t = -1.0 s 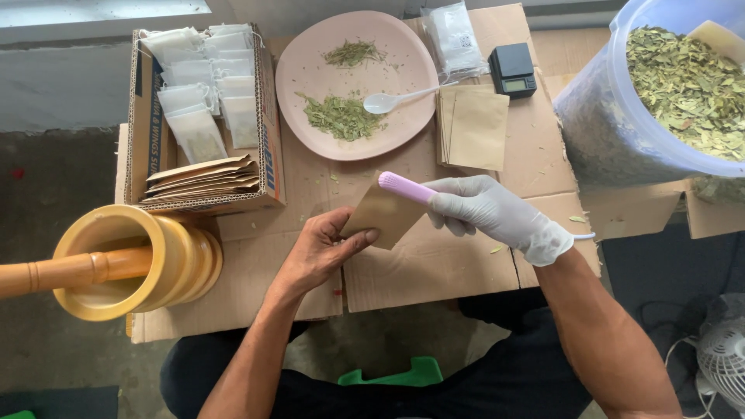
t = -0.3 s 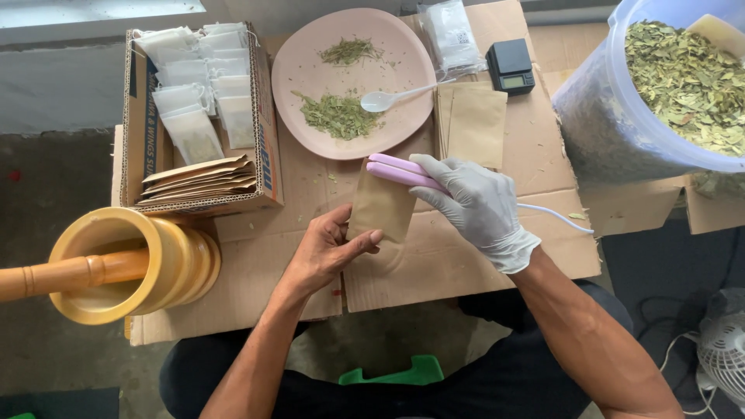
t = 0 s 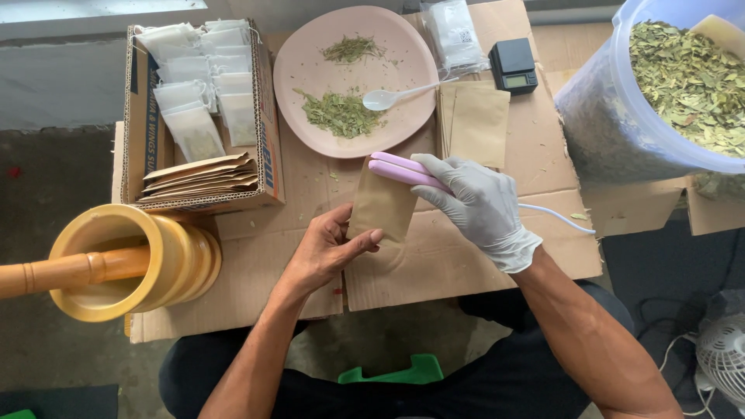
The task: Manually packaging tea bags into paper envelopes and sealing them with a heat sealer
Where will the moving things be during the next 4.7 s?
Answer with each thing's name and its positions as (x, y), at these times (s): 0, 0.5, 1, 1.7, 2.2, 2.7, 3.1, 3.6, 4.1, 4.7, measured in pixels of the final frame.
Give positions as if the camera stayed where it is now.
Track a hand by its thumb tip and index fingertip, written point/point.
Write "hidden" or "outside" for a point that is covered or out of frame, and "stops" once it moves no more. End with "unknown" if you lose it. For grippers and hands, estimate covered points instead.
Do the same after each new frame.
brown paper envelope: (384, 201) (386, 204) (388, 208) (388, 209) (390, 210) (392, 211) (391, 212) (390, 214) (385, 219) (324, 199)
pink heat sealer: (427, 178) (436, 189) (438, 194) (437, 193) (436, 194) (438, 194) (436, 194) (434, 196) (435, 208) (562, 168)
left hand: (384, 234)/(379, 226) (379, 234)/(380, 223) (379, 234)/(380, 222) (378, 230)/(380, 223) (350, 212)/(370, 219) (361, 209)/(379, 204) (361, 210)/(378, 204) (361, 210)/(378, 207) (359, 215)/(375, 214) (292, 213)/(299, 197)
right hand: (422, 188)/(420, 160) (421, 195)/(420, 170) (429, 196)/(418, 184) (426, 195)/(418, 182) (428, 196)/(420, 181) (429, 194)/(420, 181) (429, 194)/(420, 181) (425, 195)/(417, 183) (429, 203)/(418, 186) (541, 163)/(573, 160)

